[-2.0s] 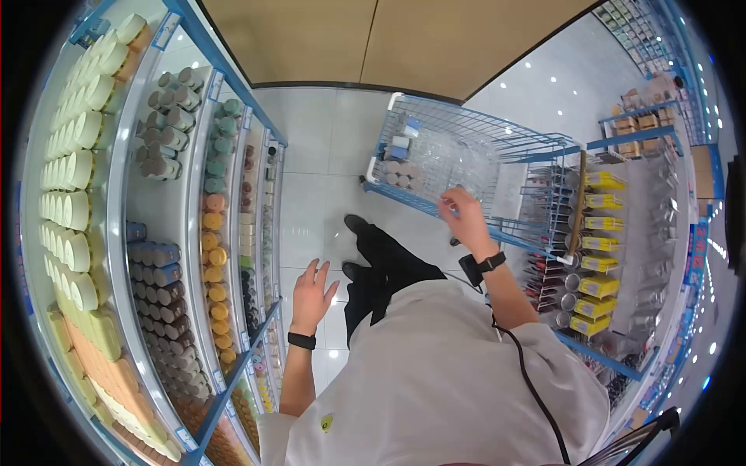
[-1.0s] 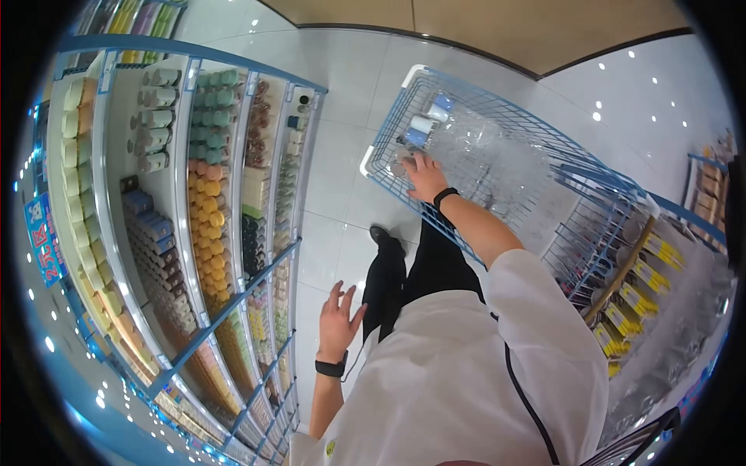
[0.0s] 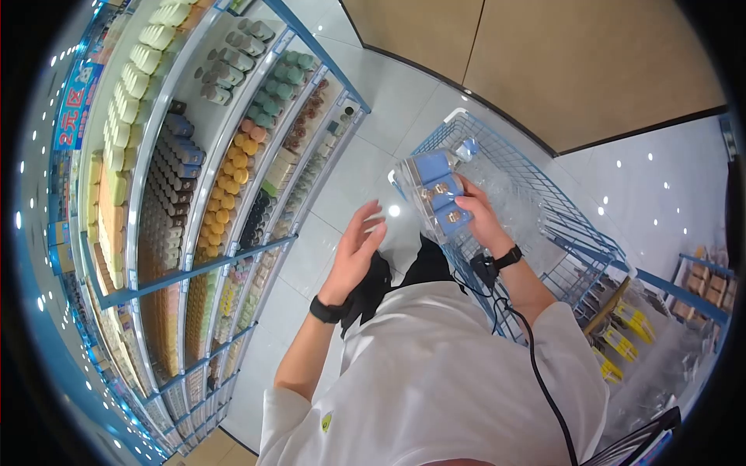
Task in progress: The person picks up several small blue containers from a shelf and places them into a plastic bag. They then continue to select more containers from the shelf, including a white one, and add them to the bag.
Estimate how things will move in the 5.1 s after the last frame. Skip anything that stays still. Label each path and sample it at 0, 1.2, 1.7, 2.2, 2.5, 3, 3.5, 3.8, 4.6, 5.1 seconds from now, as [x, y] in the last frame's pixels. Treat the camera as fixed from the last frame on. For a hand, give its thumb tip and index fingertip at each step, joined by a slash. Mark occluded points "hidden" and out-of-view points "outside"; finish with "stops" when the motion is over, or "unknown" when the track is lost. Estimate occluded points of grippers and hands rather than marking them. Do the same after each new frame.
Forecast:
plastic-wrapped pack of small containers: [438, 195] [373, 329] [357, 345] [352, 346] [356, 348] [350, 339] [334, 337] [339, 331] [334, 339] [333, 343]
pale blue-white container: hidden [387, 327] [369, 347] [366, 350] [369, 353] [362, 347] [344, 342] [348, 335] [337, 331] [337, 328]
blue container with gray lid: hidden [366, 337] [348, 352] [344, 350] [346, 353] [339, 343] [323, 341] [327, 335] [315, 331] [314, 328]
left hand: [383, 230]/[375, 205] [374, 352]/[357, 312] [359, 366]/[341, 331] [356, 365]/[341, 328] [357, 367]/[344, 329] [361, 369]/[336, 315] [351, 360]/[326, 312] [352, 354]/[330, 309] [335, 355]/[322, 311] [331, 353]/[326, 308]
right hand: [457, 200]/[444, 173] [385, 349]/[364, 303] [358, 352]/[351, 331] [355, 342]/[348, 327] [363, 342]/[351, 331] [357, 333]/[358, 325] [346, 363]/[336, 345] [346, 361]/[347, 348] [361, 337]/[365, 337] [349, 329]/[342, 316]

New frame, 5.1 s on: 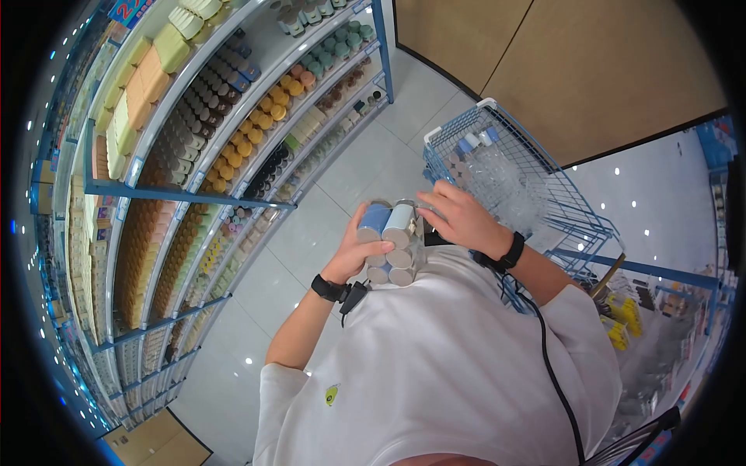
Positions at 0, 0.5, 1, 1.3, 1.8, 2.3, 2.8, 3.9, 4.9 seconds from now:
plastic-wrapped pack of small containers: [390, 242] [388, 243] [386, 252] [382, 259] [382, 267] [378, 262] stops
pale blue-white container: [399, 223] [396, 224] [387, 227] [379, 236] [375, 244] [371, 240] [364, 239] stops
blue container with gray lid: [372, 223] [370, 223] [360, 227] [354, 234] hidden hidden hidden hidden hidden
left hand: [392, 246]/[385, 207] [391, 245]/[378, 204] [367, 239]/[372, 210] [366, 253]/[376, 211] [378, 276]/[388, 232] [376, 273]/[386, 228] [369, 270]/[377, 224] [375, 263]/[378, 224] [376, 259]/[380, 223]
right hand: [423, 213]/[418, 197] [415, 215]/[422, 213] [403, 210]/[413, 221] [391, 218]/[402, 228] [398, 235]/[413, 227] [402, 206]/[406, 205] [403, 225]/[393, 214] [398, 257]/[396, 253] [398, 253]/[389, 248]

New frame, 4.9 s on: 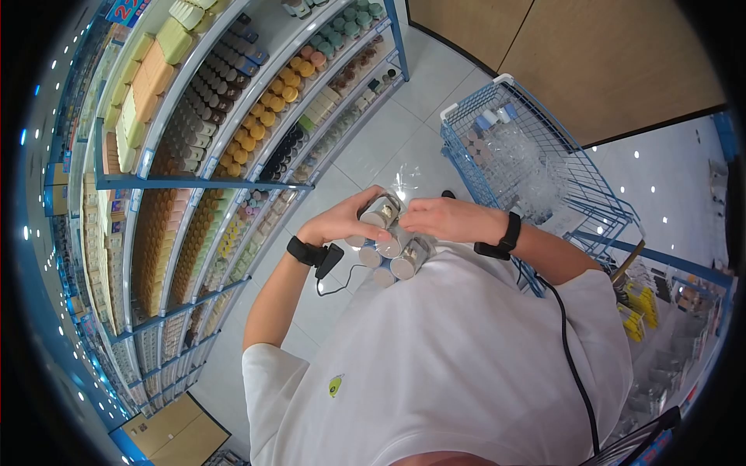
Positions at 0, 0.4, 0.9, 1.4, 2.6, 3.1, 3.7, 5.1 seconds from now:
plastic-wrapped pack of small containers: [390, 240] [389, 238] [387, 238] [386, 237] [375, 225] [382, 223] [386, 237] [413, 224]
pale blue-white container: [380, 214] [378, 213] [373, 214] [373, 212] [369, 200] [358, 197] hidden [428, 207]
left hand: [388, 240]/[393, 202] [386, 240]/[391, 200] [382, 246]/[386, 198] [382, 234]/[385, 196] [364, 225]/[347, 189] [373, 226]/[372, 173] [390, 243]/[400, 186] [391, 228]/[388, 205]
right hand: [412, 233]/[403, 228] [412, 230]/[404, 225] [413, 221]/[402, 214] [411, 222]/[409, 218] [381, 165]/[382, 176] [358, 136]/[370, 149] [326, 176]/[346, 168] [415, 169]/[415, 185]

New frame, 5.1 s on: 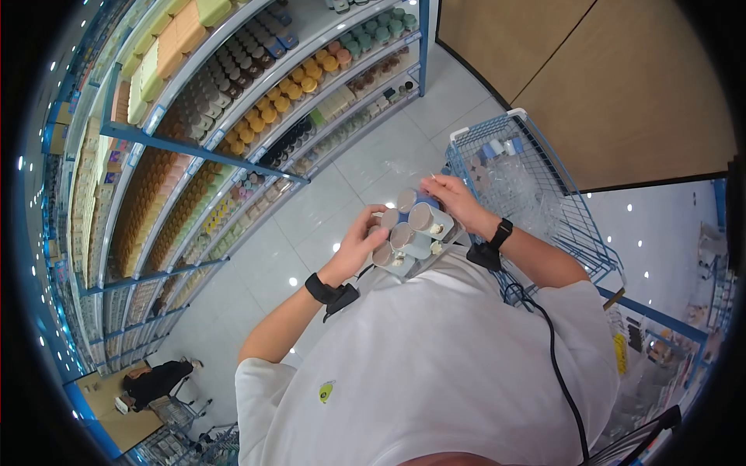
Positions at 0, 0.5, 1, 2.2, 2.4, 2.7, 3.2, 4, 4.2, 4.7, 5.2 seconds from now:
plastic-wrapped pack of small containers: [411, 234] [406, 234] [407, 250] [404, 250] [402, 251] [396, 250] [385, 252] [355, 230] [350, 189] [364, 111] [338, 105]
pale blue-white container: [429, 220] [427, 227] [422, 248] [421, 249] [422, 248] [418, 245] [421, 225] [400, 109] [398, 53] outside hidden
blue container with gray lid: [414, 202] [432, 209] [436, 234] [438, 237] [438, 236] [439, 240] [409, 238] [380, 221] [373, 176] [377, 97] [353, 85]
left hand: [391, 234]/[390, 212] [391, 263]/[393, 204] [402, 272]/[422, 215] [398, 265]/[425, 216] [396, 256]/[421, 215] [398, 257]/[421, 218] [393, 259]/[416, 220] [352, 241]/[382, 198] [348, 202]/[375, 157] [360, 123]/[370, 91] [342, 112]/[344, 79]
right hand: [424, 182]/[420, 197] [428, 188]/[422, 202] [433, 205]/[434, 217] [434, 231]/[431, 212] [422, 253]/[419, 224] [419, 259]/[418, 225] [423, 232]/[415, 197] [400, 119]/[407, 85] [396, 62]/[400, 38] outside [307, 2]/outside

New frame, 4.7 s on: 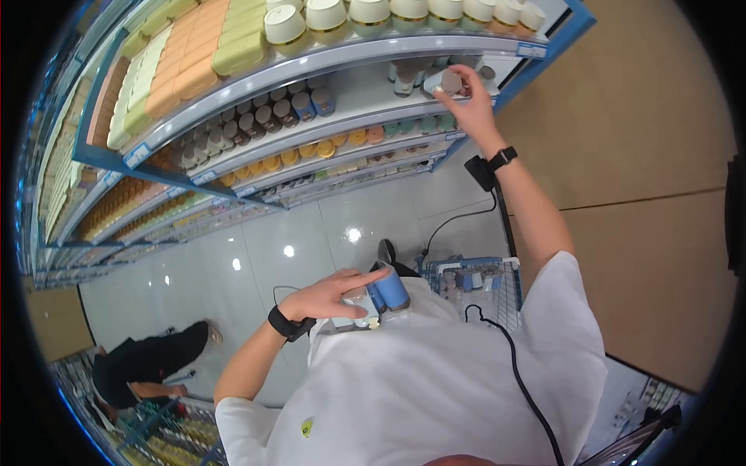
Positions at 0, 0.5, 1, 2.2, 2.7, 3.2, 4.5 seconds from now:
plastic-wrapped pack of small containers: [372, 301] [349, 284] [336, 284] [330, 296] [328, 295] stops
blue container with gray lid: [392, 289] [373, 267] [356, 267] [375, 266] [373, 251] [377, 163] [347, 86]
left hand: [364, 316]/[387, 273] [350, 298]/[366, 248] [334, 301]/[345, 250] [334, 304]/[353, 256] [332, 304]/[349, 255] [332, 304]/[348, 255] [326, 302]/[338, 259]
right hand: [435, 93]/[447, 71] [368, 67]/[375, 50] [373, 56]/[378, 41] [384, 279]/[368, 251] [387, 266]/[384, 248] [385, 163]/[385, 155] [347, 284]/[331, 260]

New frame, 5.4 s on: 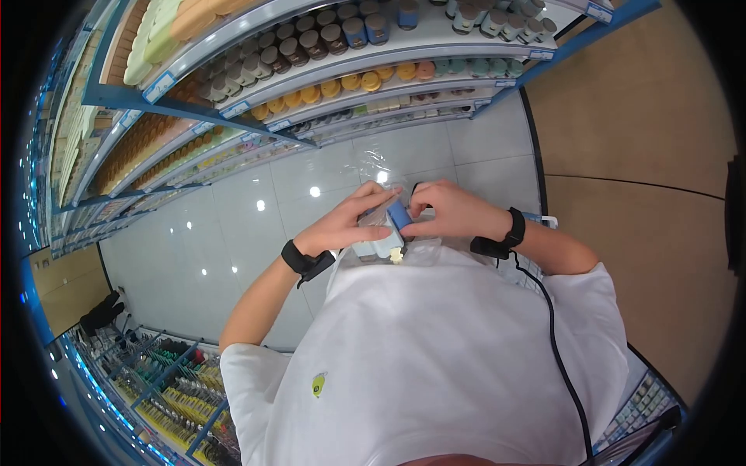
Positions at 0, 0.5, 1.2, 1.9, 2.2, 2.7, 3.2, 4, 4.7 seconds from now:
left hand: [384, 236]/[401, 191] [383, 255]/[402, 201] [384, 261]/[393, 193] [382, 260]/[392, 191] [383, 259]/[391, 190] [383, 259]/[391, 189] [386, 258]/[401, 198] [383, 256]/[403, 209] [380, 257]/[401, 208]
right hand: [408, 234]/[416, 220] [394, 235]/[384, 214] [404, 256]/[407, 250] [401, 244]/[396, 238] [402, 232]/[397, 225] [397, 235]/[394, 228] [393, 232]/[398, 219] [388, 239]/[373, 204] [388, 237]/[380, 207]

